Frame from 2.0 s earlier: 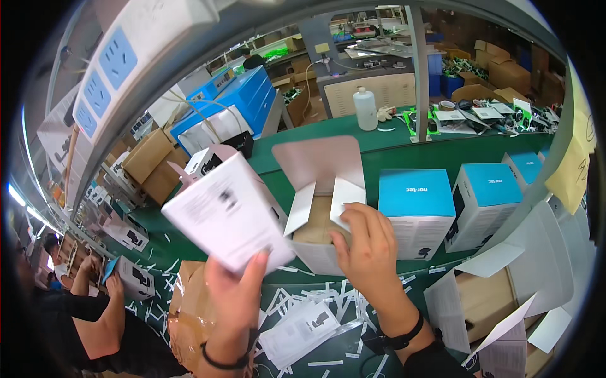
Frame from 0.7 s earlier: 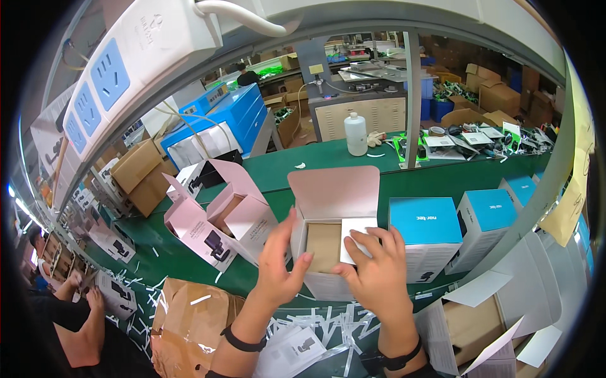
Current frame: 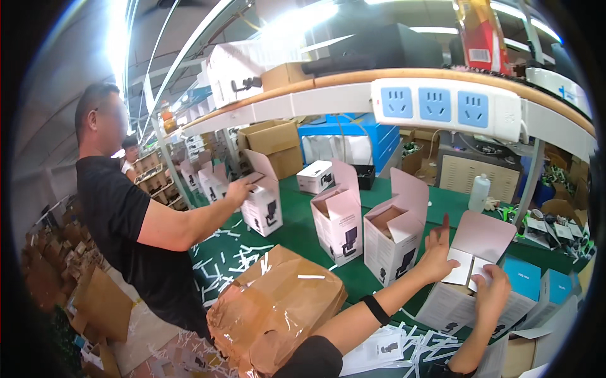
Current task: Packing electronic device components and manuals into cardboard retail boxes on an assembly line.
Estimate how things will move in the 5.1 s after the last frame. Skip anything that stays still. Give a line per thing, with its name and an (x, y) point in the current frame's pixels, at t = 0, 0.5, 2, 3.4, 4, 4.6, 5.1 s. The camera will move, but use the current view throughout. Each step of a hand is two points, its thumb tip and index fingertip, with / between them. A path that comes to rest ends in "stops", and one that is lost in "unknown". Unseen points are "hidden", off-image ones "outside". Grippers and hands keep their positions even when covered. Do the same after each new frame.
white retail box with blue lid: (462, 288) (454, 287) (472, 302) (493, 303) stops
white retail box with blue lid: (393, 236) (393, 236) (393, 236) (414, 249) (419, 250) (440, 266) (448, 265)
white instruction manual: (374, 350) (374, 350) (374, 350) hidden (360, 333) (445, 216) (447, 241)
left hand: (455, 258)/(447, 224) (447, 286)/(455, 262) (464, 308)/(482, 285) (364, 366)/(372, 333) (314, 344)/(323, 331) (423, 243)/(418, 227) (417, 248)/(417, 238)
right hand: (477, 281)/(487, 269) (468, 295)/(481, 277) (477, 310)/(489, 307) (423, 260)/(425, 250) (426, 264)/(433, 262) (437, 281)/(447, 271) (454, 275)/(469, 258)

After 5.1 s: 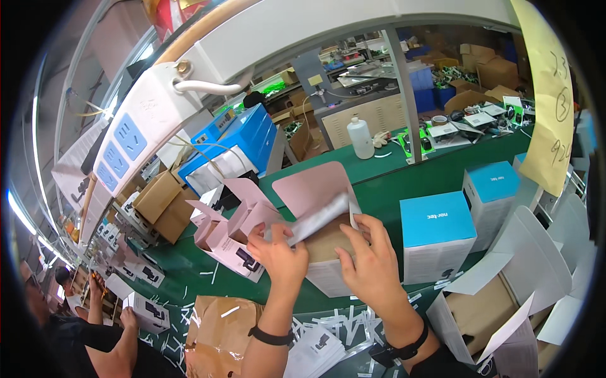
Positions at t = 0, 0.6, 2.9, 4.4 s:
white retail box with blue lid: (327, 246) (337, 243) (375, 248) (420, 231)
white instruction manual: (317, 219) (273, 228) hidden hidden
left hand: (295, 240)/(287, 231) (308, 242)/(292, 240) (362, 253)/(349, 222) (356, 338)/(337, 297)
right hand: (340, 252)/(346, 227) (346, 252)/(349, 233) (386, 255)/(392, 230) (401, 261)/(408, 256)

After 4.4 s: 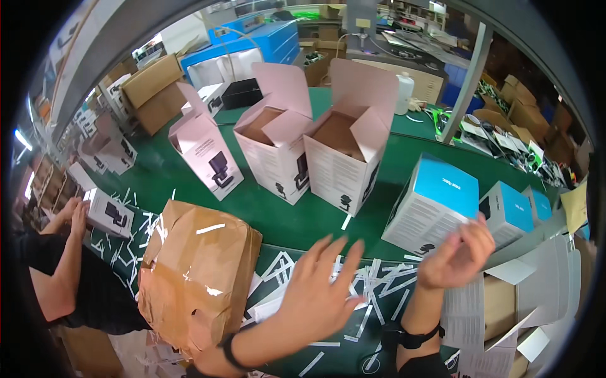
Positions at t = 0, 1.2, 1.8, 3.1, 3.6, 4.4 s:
white retail box with blue lid: (346, 156) (373, 169) (383, 167) (392, 181) (399, 184) (410, 191)
white instruction manual: (270, 305) (275, 266) (307, 126) hidden hidden hidden
left hand: (361, 299)/(360, 246) (266, 289)/(274, 267) (329, 140)/(316, 90) (367, 166)/(350, 123) (364, 169)/(350, 119) (372, 180)/(376, 143)
right hand: (449, 227)/(460, 224) (378, 203)/(396, 168) (377, 206)/(405, 170) (398, 189)/(402, 188) (406, 193)/(409, 191) (427, 199)/(447, 173)

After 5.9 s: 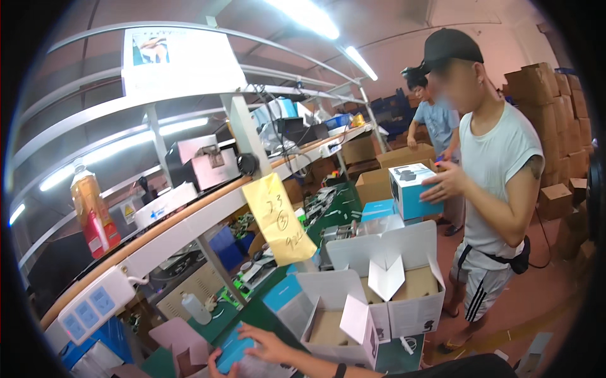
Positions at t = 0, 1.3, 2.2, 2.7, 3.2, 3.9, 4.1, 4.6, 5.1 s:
white retail box with blue lid: (241, 354) (270, 345) (290, 320) stops
white retail box with blue lid: (185, 350) (185, 350) (205, 368) (214, 364) (218, 348) (226, 336) (227, 344) (227, 345) (236, 355)
white instruction manual: outside outside outside outside outside (202, 373) hidden hidden hidden
left hand: (235, 364)/(220, 352) (264, 350)/(254, 345) outside outside outside/(172, 377) (214, 369)/(184, 359) (219, 374)/(198, 358) (234, 376)/(219, 358) (223, 372)/(188, 359)
right hand: (245, 351)/(239, 336) (268, 341)/(270, 333) (224, 364)/(218, 356) (248, 376)/(241, 368) (242, 361)/(232, 341) (243, 340)/(233, 327) (238, 341)/(233, 326) (237, 352)/(237, 352) (242, 354)/(235, 323)

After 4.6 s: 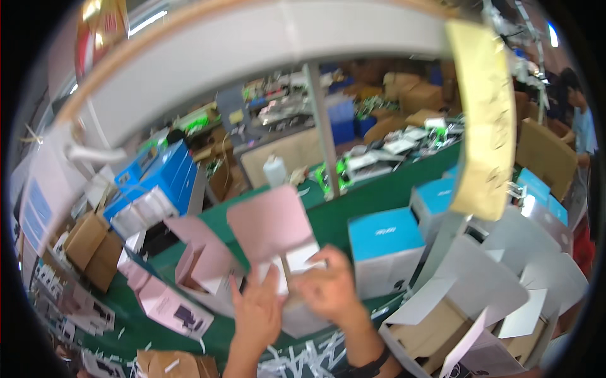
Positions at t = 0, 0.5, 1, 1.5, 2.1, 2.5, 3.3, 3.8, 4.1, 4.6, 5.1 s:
white retail box with blue lid: (289, 279) (286, 278) (306, 286) (316, 288) (319, 285) (321, 287) (334, 278) (337, 267) (341, 264) (381, 255) (381, 255)
white retail box with blue lid: (208, 269) (208, 269) (208, 269) (208, 269) (208, 269) (208, 269) (208, 269) (208, 269) (208, 269) (208, 269) (265, 297)
left hand: (275, 299)/(271, 269) (267, 278)/(234, 248) (306, 310)/(284, 279) (307, 303)/(301, 288) (314, 309)/(308, 291) (316, 309)/(316, 299) (307, 296)/(324, 285) (298, 286)/(301, 271) (302, 277)/(305, 267) (289, 333)/(284, 318) outside
right hand: (299, 278)/(298, 277) (303, 277)/(319, 233) (316, 307)/(324, 275) (328, 290)/(331, 283) (337, 298)/(334, 294) (335, 302)/(342, 299) (337, 287)/(348, 281) (336, 284)/(348, 271) (341, 277)/(350, 267) (285, 296)/(279, 290) (299, 292)/(298, 288)

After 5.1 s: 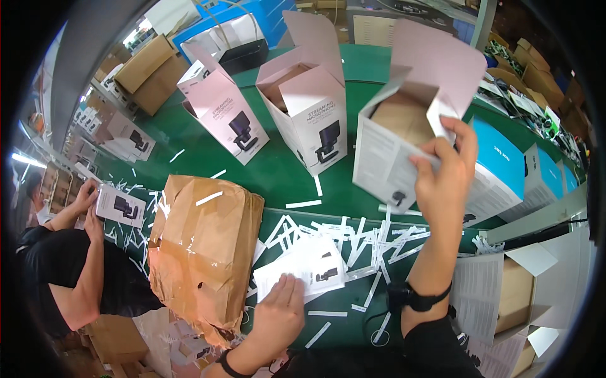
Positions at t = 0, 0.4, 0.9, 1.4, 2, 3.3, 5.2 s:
white retail box with blue lid: (402, 142) (427, 150) (437, 135) (435, 139) (446, 153) (453, 158) (475, 168)
white retail box with blue lid: (305, 113) (305, 113) (305, 113) (305, 113) (305, 113) (305, 113) (389, 104)
white instruction manual: (301, 272) (331, 103) (349, 92) hidden hidden hidden hidden
left hand: (297, 297)/(298, 280) (364, 143)/(331, 94) (354, 122)/(346, 85) (414, 145)/(421, 135) (426, 159)/(414, 133) (432, 165)/(437, 143) (305, 300)/(302, 277)
right hand: (420, 159)/(426, 153) (439, 166)/(453, 149) (450, 161)/(461, 150) (439, 154)/(449, 148) (457, 159)/(481, 138) (479, 174)/(482, 167) (385, 130)/(391, 115)

